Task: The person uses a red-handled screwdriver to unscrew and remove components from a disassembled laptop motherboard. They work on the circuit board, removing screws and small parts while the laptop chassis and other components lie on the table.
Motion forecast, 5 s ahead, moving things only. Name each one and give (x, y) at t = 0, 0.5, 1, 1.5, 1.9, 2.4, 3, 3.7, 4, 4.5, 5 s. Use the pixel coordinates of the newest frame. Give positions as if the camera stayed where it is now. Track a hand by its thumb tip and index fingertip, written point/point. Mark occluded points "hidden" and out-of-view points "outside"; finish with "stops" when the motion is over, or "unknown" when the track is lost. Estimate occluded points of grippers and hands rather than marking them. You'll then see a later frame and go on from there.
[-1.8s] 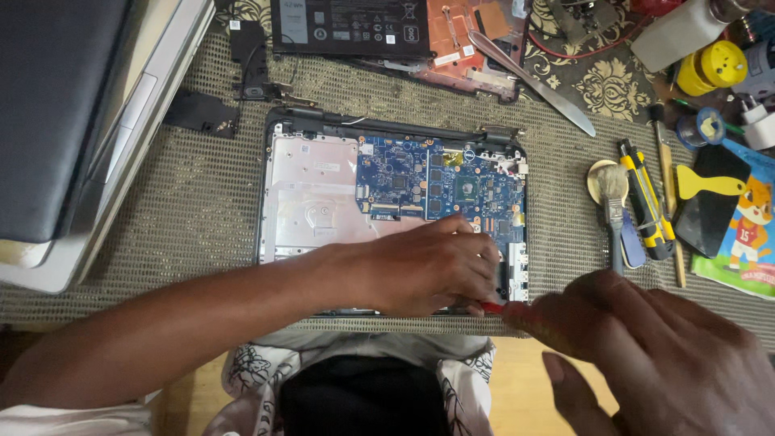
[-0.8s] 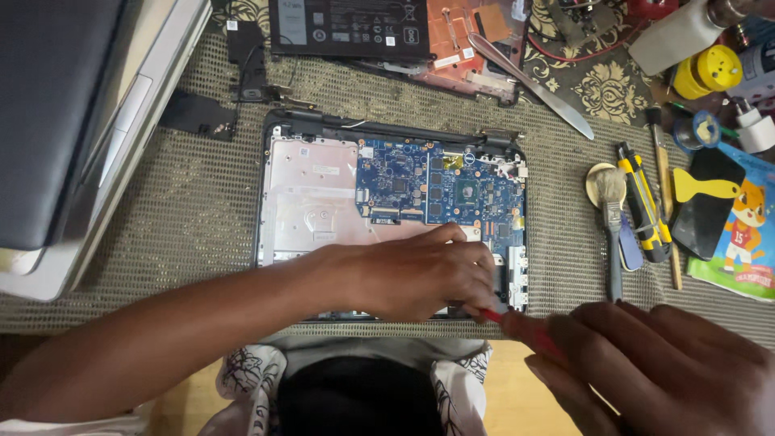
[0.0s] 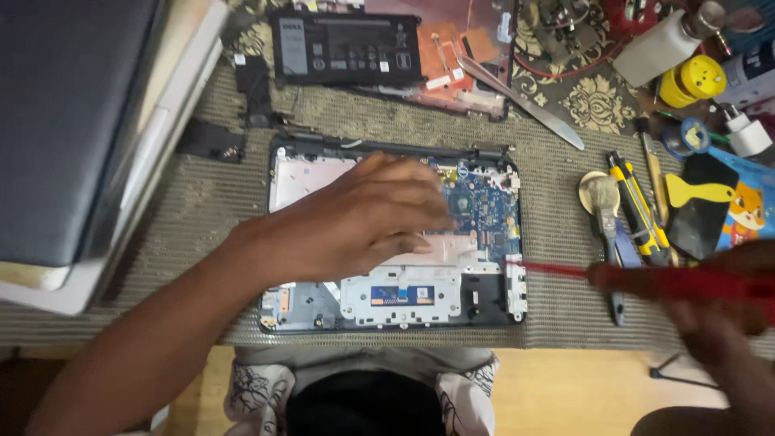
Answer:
red-handled screwdriver: (577, 150) (601, 64) (596, 86) (604, 91) (606, 93) (608, 87) (609, 91) (610, 94) (610, 93) (589, 93) (581, 95)
left hand: (425, 251)/(455, 229) (388, 204)/(407, 171) (369, 133)/(373, 70) (374, 149)/(380, 106) (381, 166)/(389, 126) (382, 154)/(385, 117) (400, 95)/(417, 97) (405, 90)/(415, 95) (410, 96)/(423, 101) (402, 84)/(424, 80) (406, 100)/(417, 101)

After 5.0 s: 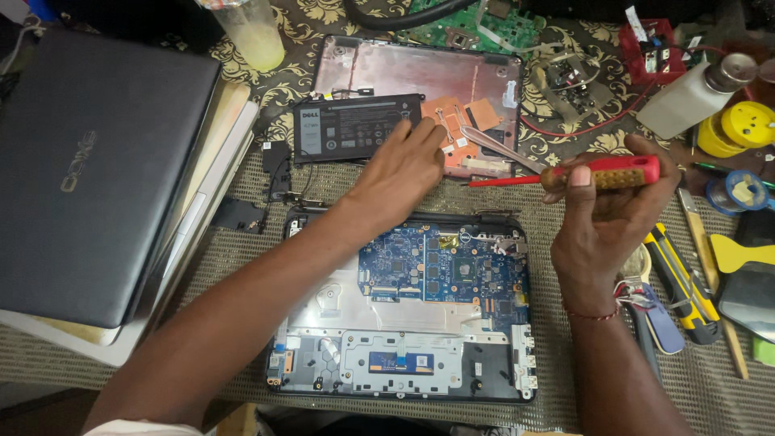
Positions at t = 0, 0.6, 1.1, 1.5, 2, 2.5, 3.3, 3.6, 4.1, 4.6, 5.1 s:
red-handled screwdriver: (562, 177) (566, 174) (562, 173) (564, 174) (568, 174) (569, 174) (570, 172) (574, 177) (494, 233) (438, 269) (395, 301)
left hand: (409, 172)/(419, 172) (438, 165)/(434, 165) (442, 170)/(440, 174) (445, 167)/(441, 172) (445, 164)/(442, 170) (448, 164)/(445, 170) (436, 158)/(439, 163) (386, 140)/(393, 144) (280, 366)/(326, 326) outside/(332, 353) (356, 432)/(334, 352)
right hand: (586, 164)/(626, 148) (598, 161)/(630, 142) (602, 167)/(633, 153) (606, 168)/(638, 153) (612, 168)/(643, 154) (612, 170)/(646, 156) (614, 168)/(647, 156) (610, 171)/(638, 158) (515, 224)/(523, 186) (454, 257)/(467, 222) (404, 298)/(427, 261)

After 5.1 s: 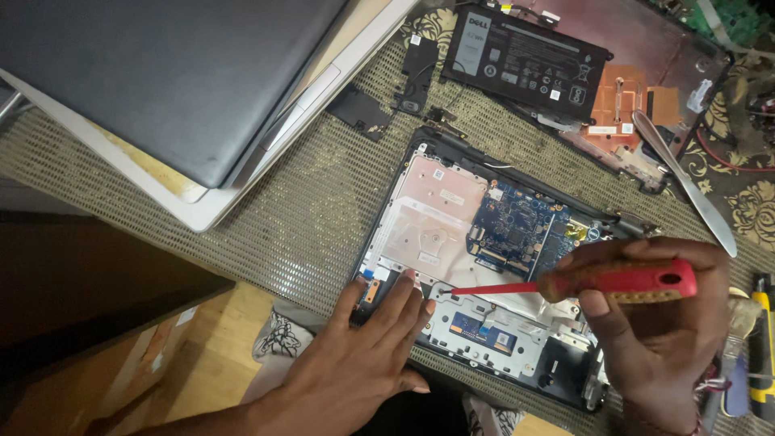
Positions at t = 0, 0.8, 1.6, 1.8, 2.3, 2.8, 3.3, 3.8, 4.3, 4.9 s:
red-handled screwdriver: (569, 286) (556, 318) (481, 309) (482, 303) (483, 310) (487, 314) (503, 329) (519, 344) (534, 337) (698, 287)
left hand: (429, 385)/(428, 301) (425, 386)/(423, 307) (422, 387)/(418, 323) (422, 386)/(414, 339) (421, 386)/(416, 326) (429, 364)/(431, 303) (461, 297)/(476, 313) (476, 309)/(470, 318) (467, 298)/(469, 310) (455, 287)/(466, 308)
right hand: (588, 288)/(639, 260) (540, 331)/(597, 304) (503, 337)/(498, 306) (524, 345)/(497, 304) (488, 347)/(492, 311) (510, 358)/(503, 327) (491, 357)/(524, 308) (479, 364)/(521, 346) (466, 352)/(519, 331) (486, 356)/(498, 313)

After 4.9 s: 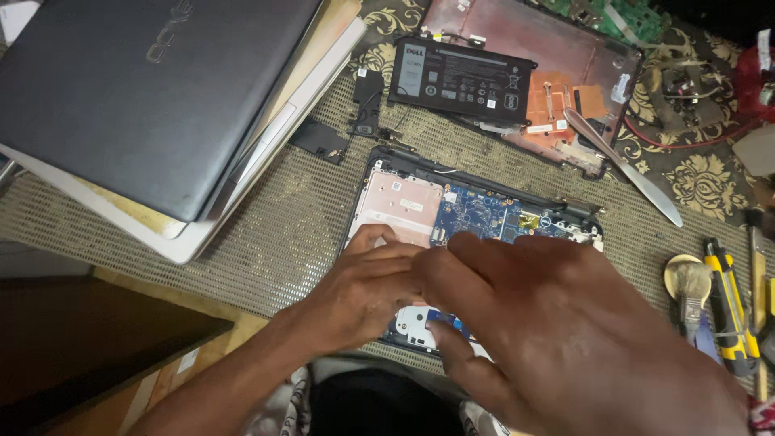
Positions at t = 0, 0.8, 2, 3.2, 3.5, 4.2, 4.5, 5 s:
red-handled screwdriver: (594, 244) (774, 157) (745, 165) (720, 165) (715, 165) (722, 169) stops
black Dell laptop battery: (461, 82) (461, 82) (469, 73) (465, 71) (465, 75) (475, 61) (482, 58) (470, 58)
left hand: (416, 282)/(426, 298) (403, 267)/(423, 230) (460, 127)/(497, 124) (495, 119)/(506, 113) (458, 114)/(507, 63) (474, 72)/(499, 25) (484, 77)/(494, 70) (457, 114)/(506, 115)
right hand: (432, 330)/(437, 291) outside outside (773, 151)/outside (769, 151)/outside (772, 156)/outside stops

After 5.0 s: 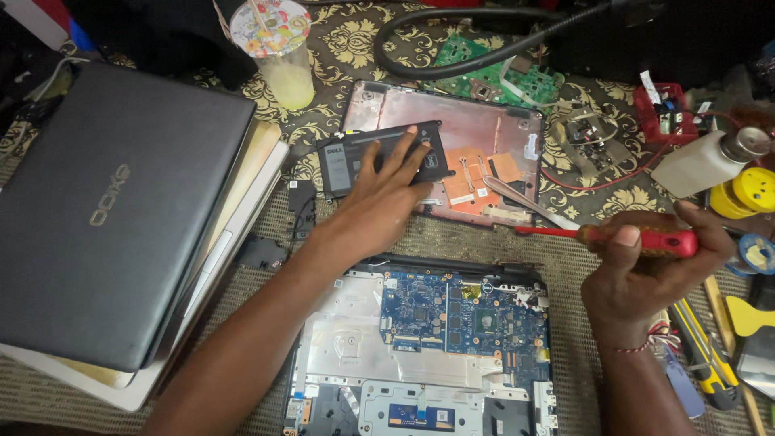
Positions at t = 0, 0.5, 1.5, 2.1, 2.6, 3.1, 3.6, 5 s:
red-handled screwdriver: (603, 237) (609, 236) (592, 234) (607, 222) (577, 225) (573, 227) (585, 222) (539, 321)
left hand: (380, 209)/(426, 200) (438, 232)/(468, 214) (443, 237)/(470, 216) (466, 249)/(489, 225) (498, 262)/(511, 243) (503, 259)/(512, 249) (502, 259)/(517, 245) (412, 327)/(417, 320)
right hand: (638, 224)/(677, 211) (644, 225)/(683, 212) (622, 224)/(660, 210) (662, 203)/(657, 194) (623, 204)/(608, 194) (620, 207)/(602, 195) (632, 204)/(618, 206) (602, 334)/(582, 313)

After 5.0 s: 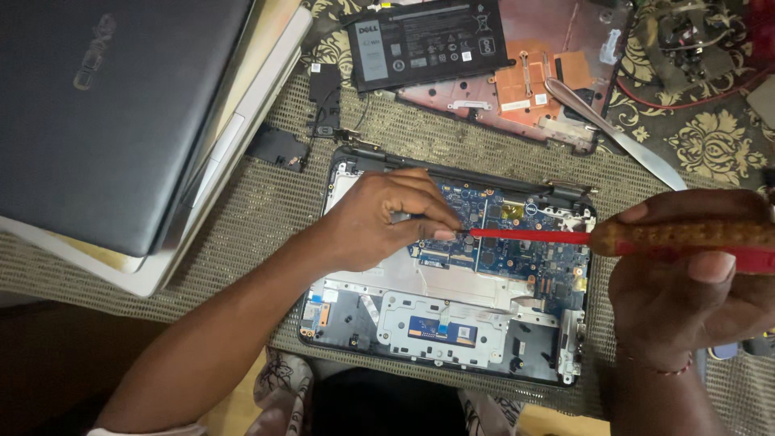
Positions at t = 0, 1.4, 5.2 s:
red-handled screwdriver: (620, 239) (632, 247) (714, 194)
left hand: (453, 237)/(460, 230) (454, 225)/(464, 221) (386, 337)/(393, 250)
right hand: (722, 255)/(675, 234) (689, 262)/(712, 221) (751, 213)/(714, 214)

